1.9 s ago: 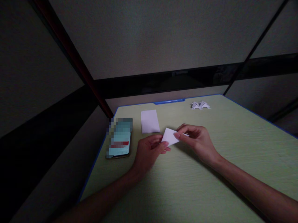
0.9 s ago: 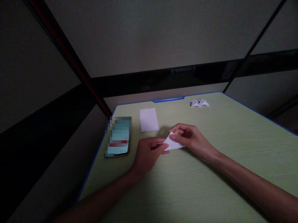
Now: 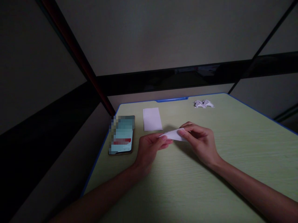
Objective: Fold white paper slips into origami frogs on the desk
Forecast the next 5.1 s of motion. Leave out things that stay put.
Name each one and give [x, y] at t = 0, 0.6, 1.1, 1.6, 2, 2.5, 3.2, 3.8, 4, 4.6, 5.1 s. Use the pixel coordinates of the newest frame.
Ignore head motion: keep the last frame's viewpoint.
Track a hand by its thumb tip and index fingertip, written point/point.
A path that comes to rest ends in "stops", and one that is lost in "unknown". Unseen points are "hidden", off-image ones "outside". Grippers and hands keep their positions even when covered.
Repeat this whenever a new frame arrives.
white paper slip with diagonal creases: [174, 135] [174, 135] [176, 137] [172, 141] [171, 143] [166, 138] [167, 136] [166, 136] [166, 136] [168, 137] [168, 135]
left hand: [168, 135]/[170, 135] [168, 136]/[170, 135] [172, 141]/[173, 144] [176, 146]/[176, 154] [178, 147]/[178, 152] [171, 138]/[173, 142] [173, 140]/[173, 143] [171, 137]/[170, 143] [169, 136]/[170, 144] [174, 143]/[176, 145] [171, 139]/[168, 143]
right hand: [179, 132]/[178, 135] [179, 131]/[179, 134] [176, 131]/[176, 136] [173, 135]/[177, 143] [168, 139]/[172, 146] [170, 139]/[175, 142] [171, 135]/[175, 140] [173, 130]/[174, 142] [175, 127]/[174, 143] [175, 128]/[177, 148] [181, 139]/[172, 134]

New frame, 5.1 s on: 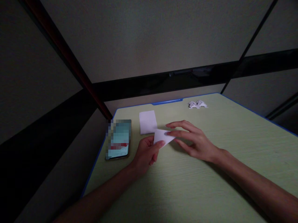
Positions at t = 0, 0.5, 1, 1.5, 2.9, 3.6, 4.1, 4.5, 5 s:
white paper slip with diagonal creases: [162, 137] [171, 147] [174, 156] [181, 148] [167, 153] [162, 145] [163, 142] [163, 143] [160, 149]
left hand: [165, 141]/[163, 146] [166, 147]/[167, 150] [167, 152]/[166, 160] [165, 149]/[162, 158] [162, 139]/[158, 147] [151, 133]/[149, 143] [153, 132]/[149, 142] [155, 132]/[153, 140] [158, 136]/[156, 141]
right hand: [174, 141]/[166, 136] [174, 145]/[171, 148] [175, 150]/[177, 156] [184, 140]/[192, 148] [168, 146]/[173, 153] [175, 143]/[179, 148] [178, 136]/[175, 131] [169, 144]/[164, 141] [170, 150]/[161, 149]

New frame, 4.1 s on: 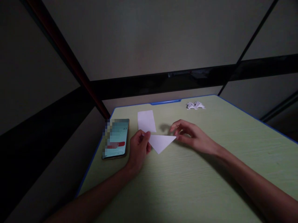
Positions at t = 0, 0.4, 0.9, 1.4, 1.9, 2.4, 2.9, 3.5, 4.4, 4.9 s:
white paper slip with diagonal creases: [161, 142] [161, 143] [158, 149] [161, 147] [166, 149] [166, 151] [165, 152] [161, 149] [163, 143] [165, 144]
left hand: [151, 132]/[147, 142] [153, 132]/[151, 140] [156, 136]/[154, 141] [162, 141]/[159, 148] [162, 144]/[166, 146] [165, 143]/[165, 147] [165, 143]/[164, 148] [156, 140]/[158, 145] [158, 140]/[163, 142] [159, 139]/[160, 148]
right hand: [176, 136]/[173, 132] [166, 144]/[162, 141] [168, 150]/[158, 149] [162, 145]/[169, 154] [166, 144]/[173, 150] [168, 147]/[173, 151] [167, 146]/[173, 151] [160, 144]/[165, 151] [163, 141]/[164, 141] [163, 141]/[168, 145]

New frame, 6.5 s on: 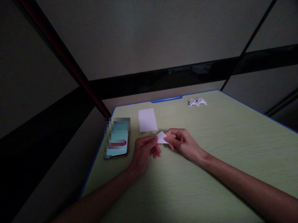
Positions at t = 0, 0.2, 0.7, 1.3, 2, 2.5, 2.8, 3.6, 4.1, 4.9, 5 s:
white paper slip with diagonal creases: [162, 138] [163, 139] [165, 156] [164, 157] [163, 158] [163, 139] [165, 143] [169, 144] [169, 147] [161, 141] [159, 138]
left hand: [159, 138]/[159, 150] [160, 138]/[160, 150] [170, 150]/[168, 157] [167, 144]/[162, 149] [168, 145]/[164, 159] [160, 137]/[159, 156] [166, 146]/[161, 162] [165, 141]/[166, 154] [165, 144]/[165, 150] [161, 137]/[160, 147] [157, 133]/[158, 146]
right hand: [162, 138]/[167, 144] [163, 137]/[172, 145] [166, 148]/[176, 156] [168, 145]/[182, 153] [166, 146]/[176, 160] [166, 138]/[170, 149] [166, 138]/[172, 145] unknown

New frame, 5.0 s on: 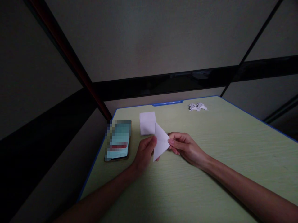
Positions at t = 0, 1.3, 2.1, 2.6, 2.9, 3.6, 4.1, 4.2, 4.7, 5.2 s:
white paper slip with diagonal creases: [161, 142] [166, 141] [158, 140] [159, 139] [160, 138] [164, 146] [165, 148] [164, 146] [163, 145] [162, 143]
left hand: [159, 137]/[159, 150] [171, 152]/[163, 148] [158, 137]/[157, 135] [160, 138]/[161, 145] [162, 139]/[165, 145] [164, 144]/[164, 150] [164, 144]/[164, 151] [162, 141]/[161, 149] [161, 141]/[162, 144] [161, 138]/[162, 141]
right hand: [167, 141]/[170, 147] [175, 139]/[171, 149] [168, 139]/[169, 136] [160, 148]/[165, 141] [166, 143]/[168, 133] [170, 134]/[172, 137] [173, 134]/[176, 141] [175, 130]/[175, 139] [166, 143]/[170, 138] [165, 148]/[165, 129]

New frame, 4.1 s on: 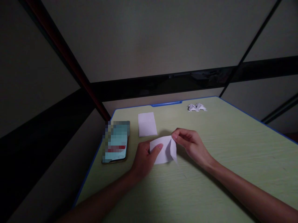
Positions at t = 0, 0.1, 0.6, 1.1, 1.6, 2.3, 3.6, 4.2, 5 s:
white paper slip with diagonal creases: [164, 149] [162, 148] [161, 146] [160, 144] [160, 146] [159, 141] [174, 150] [173, 151] [167, 147]
left hand: [163, 146]/[162, 153] [160, 143]/[160, 150] [159, 142]/[160, 146] [159, 139]/[161, 142] [158, 141]/[158, 143] [153, 136]/[153, 135] [169, 154]/[167, 147] [162, 145]/[160, 155] [162, 143]/[161, 146]
right hand: [171, 135]/[174, 142] [173, 131]/[174, 140] [164, 145]/[169, 139] [164, 149]/[164, 130] [163, 155]/[160, 144] [172, 139]/[175, 136] [179, 128]/[186, 119] [175, 129]/[179, 124] [167, 141]/[165, 138]

